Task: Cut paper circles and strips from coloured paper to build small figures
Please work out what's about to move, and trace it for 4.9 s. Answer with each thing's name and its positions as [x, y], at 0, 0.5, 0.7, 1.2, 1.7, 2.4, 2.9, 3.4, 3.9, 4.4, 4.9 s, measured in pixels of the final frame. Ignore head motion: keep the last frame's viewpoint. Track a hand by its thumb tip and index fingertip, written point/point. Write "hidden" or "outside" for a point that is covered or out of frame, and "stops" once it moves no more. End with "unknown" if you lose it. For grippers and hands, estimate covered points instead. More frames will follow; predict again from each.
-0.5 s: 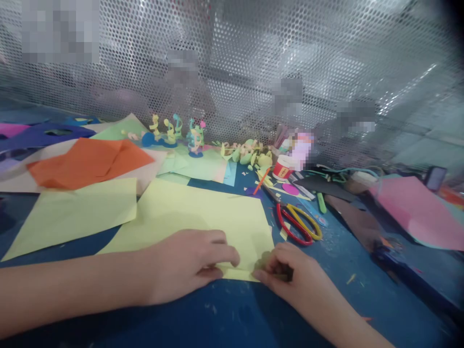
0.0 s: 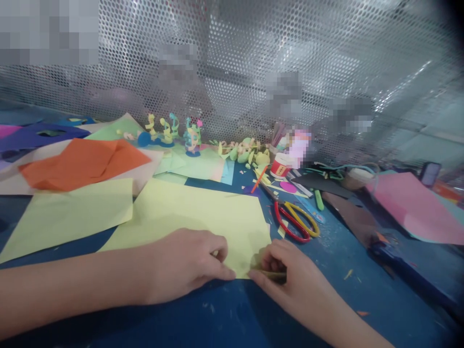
large pale yellow paper sheet: [194, 223] [194, 224] [194, 224] [194, 224] [195, 225] [221, 231] stops
left hand: [215, 272]/[235, 280] [220, 278]/[235, 280] [218, 277]/[234, 280] [216, 277]/[236, 282] [216, 274]/[236, 284] [232, 292]/[256, 294] [216, 280]/[222, 277] [210, 267]/[232, 272] [208, 273]/[229, 283] [203, 272]/[216, 283] [183, 272]/[199, 276]
right hand: [253, 270]/[270, 275] [255, 272]/[266, 260] [265, 272]/[270, 259] [273, 272]/[273, 265] [271, 265]/[263, 260] [284, 291]/[283, 299] [267, 281]/[268, 288] [265, 280]/[267, 288] [266, 291]/[236, 281] [270, 296]/[247, 284] [242, 297]/[211, 276]

